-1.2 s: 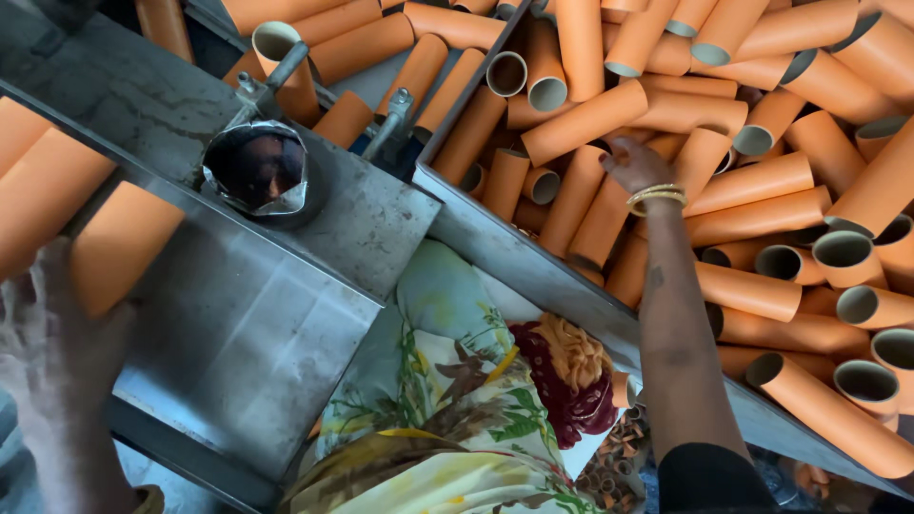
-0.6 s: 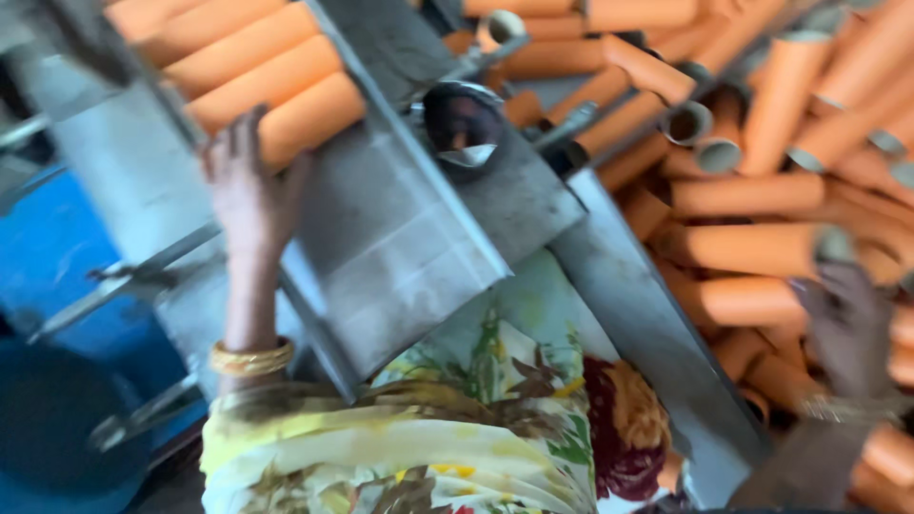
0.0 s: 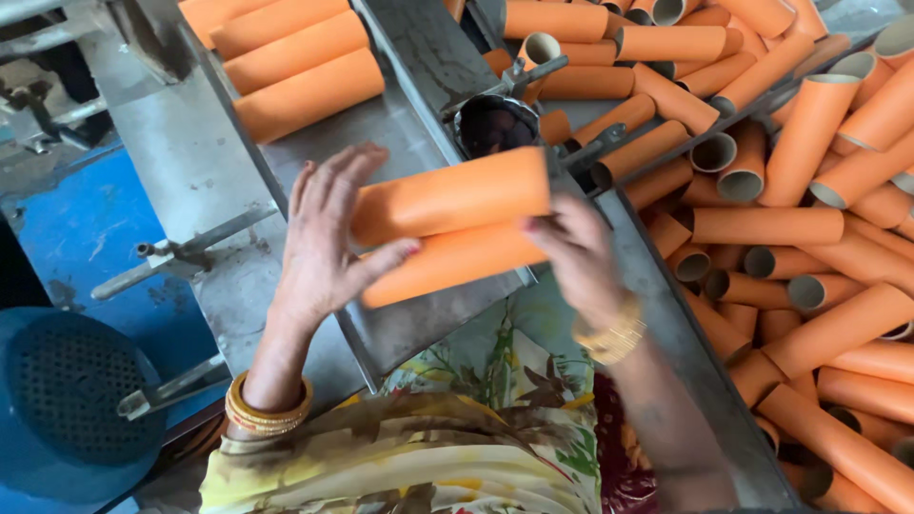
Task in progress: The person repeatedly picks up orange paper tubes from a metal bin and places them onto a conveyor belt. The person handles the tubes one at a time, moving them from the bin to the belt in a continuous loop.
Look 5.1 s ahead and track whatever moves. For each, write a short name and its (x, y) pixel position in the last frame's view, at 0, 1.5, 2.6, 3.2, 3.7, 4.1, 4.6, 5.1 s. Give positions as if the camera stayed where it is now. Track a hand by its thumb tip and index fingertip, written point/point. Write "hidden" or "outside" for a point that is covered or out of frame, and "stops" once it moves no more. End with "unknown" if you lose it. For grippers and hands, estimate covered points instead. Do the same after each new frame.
pair of orange paper tubes: (450, 226) (440, 53) stops
orange paper tube: hidden (558, 197) (418, 108) (425, 71) stops
pair of orange paper tubes: hidden hidden (650, 218) (390, 188) (383, 179) (360, 166) (292, 73) (292, 73)
pair of orange paper tubes: hidden hidden hidden hidden hidden hidden (823, 208) (447, 195)
left hand: (417, 246)/(376, 157) (464, 252)/(485, 173) (438, 233)/(415, 145) (409, 241)/(383, 148) (390, 236)/(356, 139) (374, 224)/(339, 144) (448, 242)/(428, 162) (426, 280)/(414, 176)
right hand: (533, 228)/(529, 209) (677, 221)/(681, 194) (718, 252)/(726, 228) (599, 204)/(605, 169) (644, 244)/(667, 196) (645, 238)/(638, 221) (863, 284)/(884, 278) (462, 213)/(452, 190)

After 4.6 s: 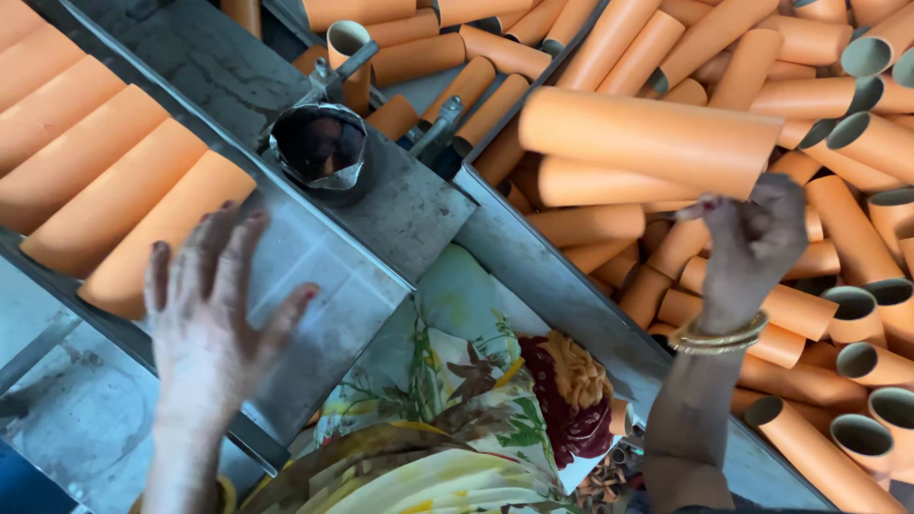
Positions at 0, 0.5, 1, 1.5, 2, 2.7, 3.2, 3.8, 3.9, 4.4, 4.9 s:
pair of orange paper tubes: (643, 154) (272, 262) (256, 229) (259, 223) (245, 225) outside stops
orange paper tube: (647, 198) (647, 198) (647, 198) (647, 198) (617, 197) (323, 293) (191, 262) (157, 267) (130, 262) (28, 288) (28, 288)
orange paper tube: hidden hidden hidden hidden hidden hidden hidden (588, 174) (619, 161) (408, 304) (217, 256)
left hand: (314, 292)/(251, 217) (311, 335)/(248, 233) (276, 302)/(204, 231) (258, 298)/(205, 251) (268, 287)/(206, 239) (358, 321)/(313, 239) (236, 291)/(181, 235) (234, 279)/(176, 234) (240, 280)/(181, 229) (390, 332)/(397, 260) (235, 293)/(177, 234)
right hand: (705, 193)/(719, 183) (323, 250)/(307, 224) (619, 180)/(654, 145) (661, 215)/(703, 199) (636, 222)/(636, 219) (447, 256)/(438, 237) (556, 195)/(553, 155) (587, 182)/(608, 152) (608, 173)/(638, 145) (538, 285)/(536, 225) (643, 229)/(658, 200)

